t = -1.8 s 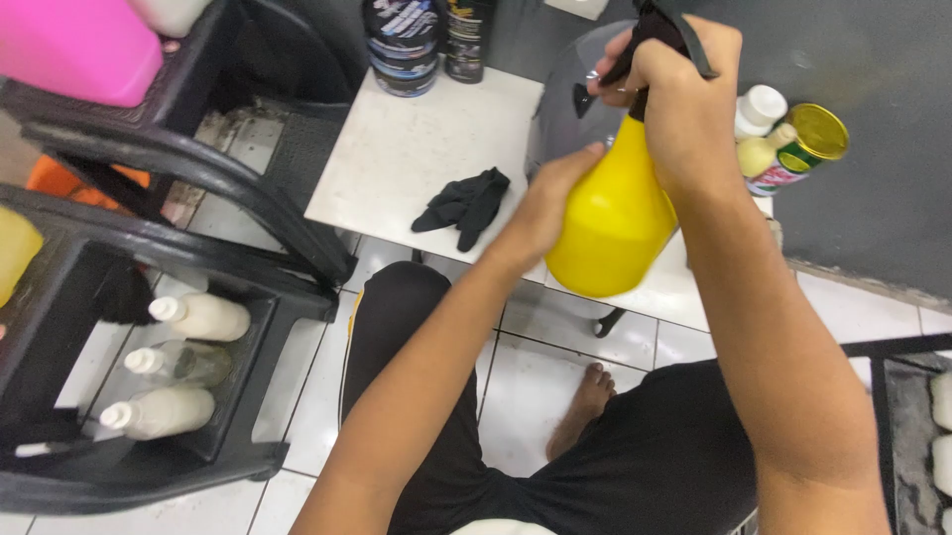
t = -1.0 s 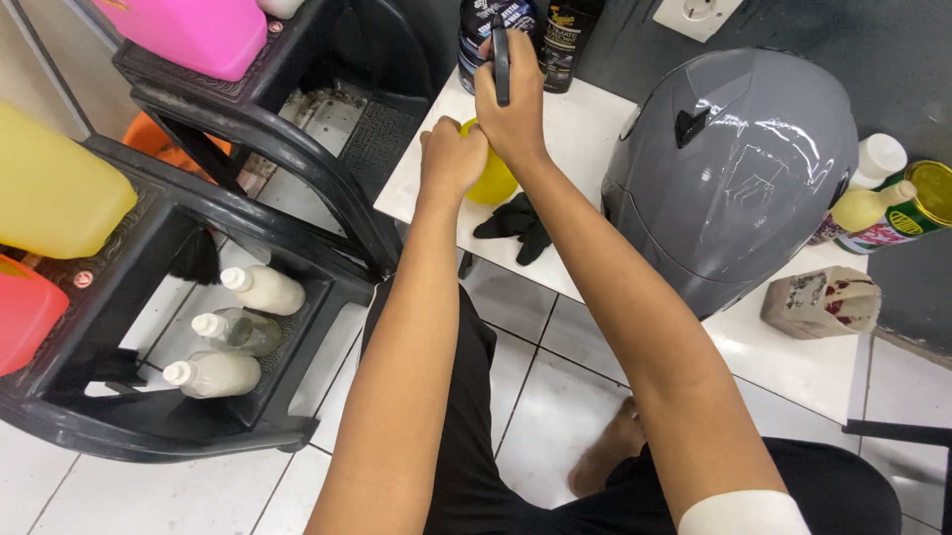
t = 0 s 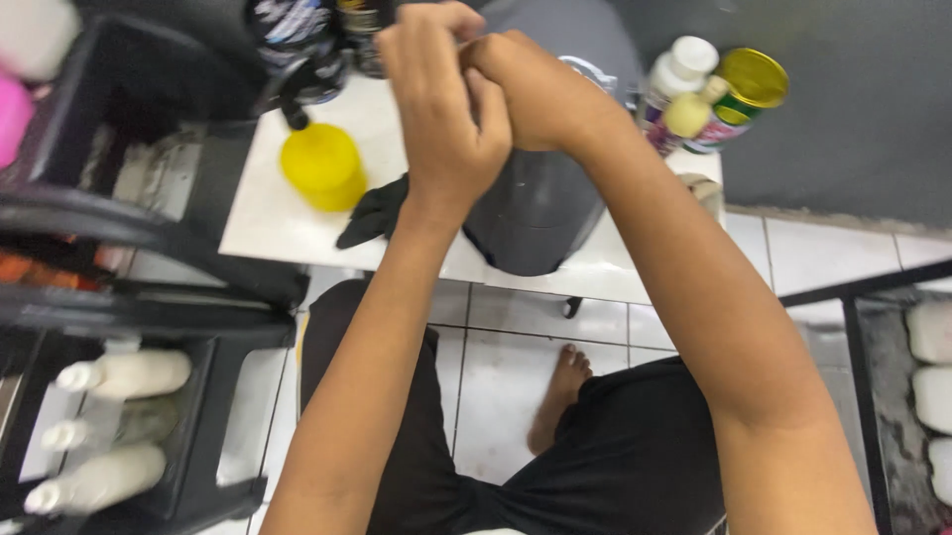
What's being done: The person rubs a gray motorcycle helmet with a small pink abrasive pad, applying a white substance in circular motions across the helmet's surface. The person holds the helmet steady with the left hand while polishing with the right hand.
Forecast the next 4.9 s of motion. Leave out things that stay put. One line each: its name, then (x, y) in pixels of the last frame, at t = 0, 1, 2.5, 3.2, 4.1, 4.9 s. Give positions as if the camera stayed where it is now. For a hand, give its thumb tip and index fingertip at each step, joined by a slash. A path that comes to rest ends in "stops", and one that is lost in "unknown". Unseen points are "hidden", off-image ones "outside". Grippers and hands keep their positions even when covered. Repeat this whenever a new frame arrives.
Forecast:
small pink abrasive pad: hidden hidden hidden hidden (730, 191) (653, 86)
left hand: (473, 88)/(480, 41) (683, 264)/(692, 188) (684, 272)/(690, 210) (683, 274)/(692, 210) (671, 269)/(680, 204) (629, 338)/(615, 346)
right hand: (480, 104)/(474, 106) (689, 249)/(677, 234) (691, 250)/(682, 240) (691, 256)/(683, 243) (721, 199)/(725, 180) (643, 73)/(643, 48)

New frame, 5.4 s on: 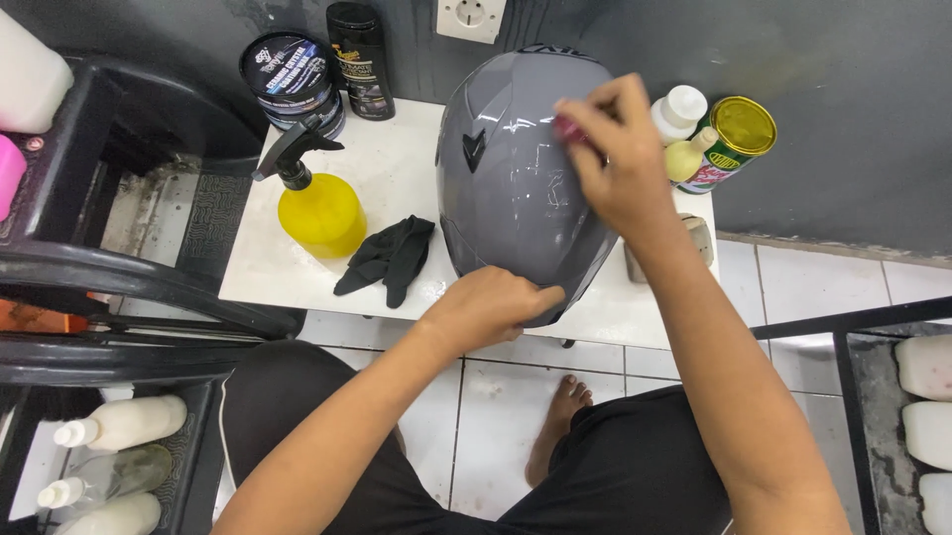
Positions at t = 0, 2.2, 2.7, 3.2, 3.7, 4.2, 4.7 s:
small pink abrasive pad: (570, 128) (472, 215) (489, 179) (533, 155) (506, 193) (508, 181) (511, 146)
right hand: (576, 127)/(558, 105) (485, 200)/(464, 184) (494, 188)/(484, 176) (522, 162)/(517, 154) (512, 190)/(500, 184) (512, 173)/(505, 168) (503, 153)/(497, 151)

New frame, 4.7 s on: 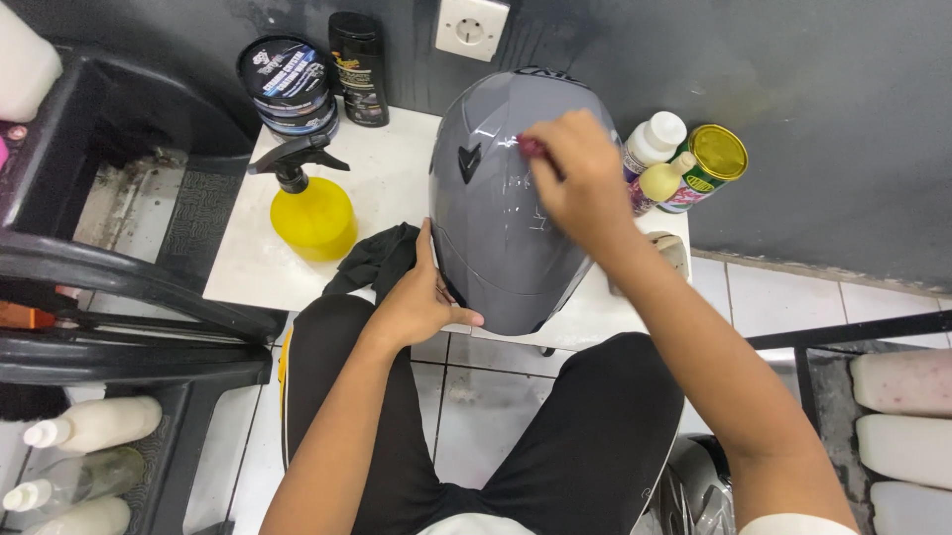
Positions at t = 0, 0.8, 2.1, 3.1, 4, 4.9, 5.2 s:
small pink abrasive pad: (531, 147) (549, 190) (602, 163) (506, 157) (501, 195) (515, 246) (504, 241)
right hand: (522, 154)/(518, 151) (540, 194)/(538, 190) (585, 163)/(584, 160) (507, 162)/(498, 160) (498, 203)/(494, 201) (523, 240)/(514, 239) (516, 236)/(507, 236)

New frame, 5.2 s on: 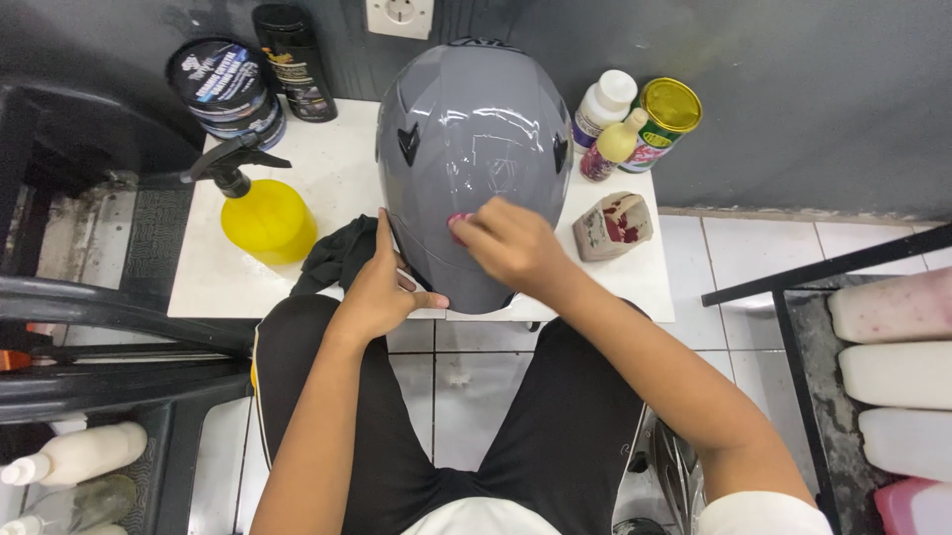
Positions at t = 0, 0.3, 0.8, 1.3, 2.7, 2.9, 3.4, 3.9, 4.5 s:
small pink abrasive pad: (460, 224) (503, 177) (479, 212) (526, 133) (515, 209) (489, 247) (541, 201) (501, 253) (566, 183)
left hand: (450, 308)/(381, 217) (450, 305)/(381, 214) (396, 152)/(374, 159) (395, 162)/(382, 179) (395, 176)/(387, 199) (398, 178)/(389, 201) stops
right hand: (472, 218)/(462, 218) (500, 186)/(493, 180) (488, 211)/(481, 204) (518, 136)/(514, 126) (514, 213)/(506, 208) (504, 241)/(493, 239) (534, 206)/(524, 200) (520, 251)/(502, 241) (559, 188)/(554, 179)

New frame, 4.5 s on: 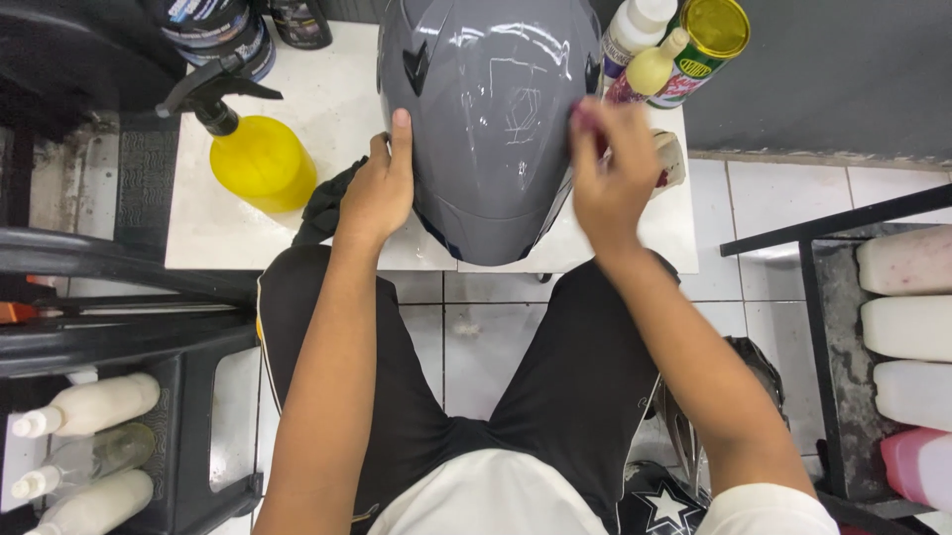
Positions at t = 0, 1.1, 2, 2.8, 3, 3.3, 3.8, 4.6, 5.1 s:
small pink abrasive pad: (585, 117) (516, 61) (467, 71) (444, 26) (427, 64) (420, 74) (433, 34) (458, 84) (442, 144)
left hand: (400, 113)/(384, 141) (396, 122)/(390, 148) (402, 134)/(391, 159) (405, 136)/(409, 191) (407, 137)/(407, 184) (407, 137)/(407, 184) (407, 139)/(406, 184) (410, 136)/(396, 173) (408, 136)/(395, 173)
right hand: (577, 124)/(571, 112) (525, 74)/(503, 59) (481, 70)/(470, 59) (460, 34)/(454, 38) (449, 53)/(442, 59) (442, 63)/(431, 68) (453, 33)/(445, 42) (458, 85)/(458, 96) (449, 136)/(448, 141)

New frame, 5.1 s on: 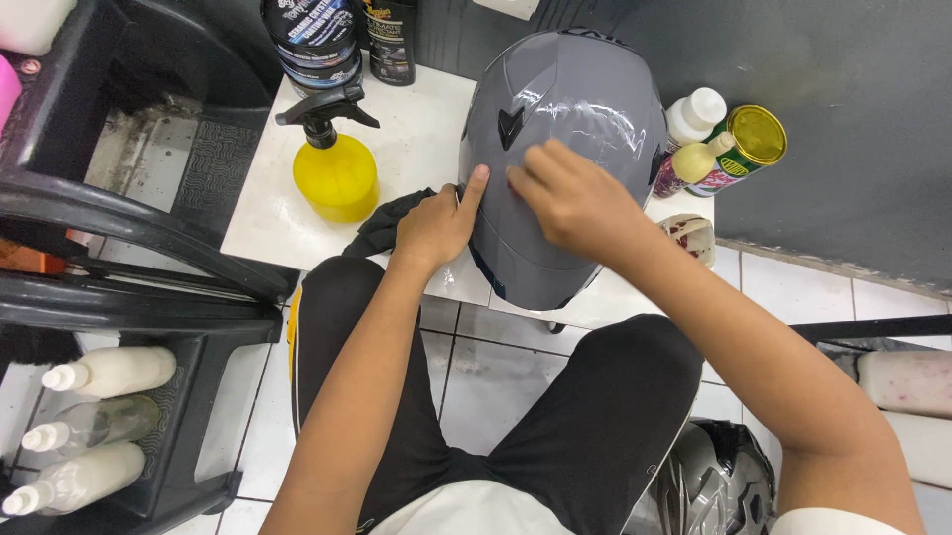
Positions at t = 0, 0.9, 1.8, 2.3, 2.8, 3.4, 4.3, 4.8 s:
small pink abrasive pad: (515, 181) (537, 182) (546, 164) (547, 174) (542, 220) (548, 263) (528, 148) (503, 176)
right hand: (524, 176)/(519, 179) (545, 190)/(532, 188) (565, 165)/(554, 168) (555, 176)/(551, 170) (556, 222)/(546, 215) (564, 267)/(549, 249) (523, 159)/(511, 160) (509, 196)/(503, 200)

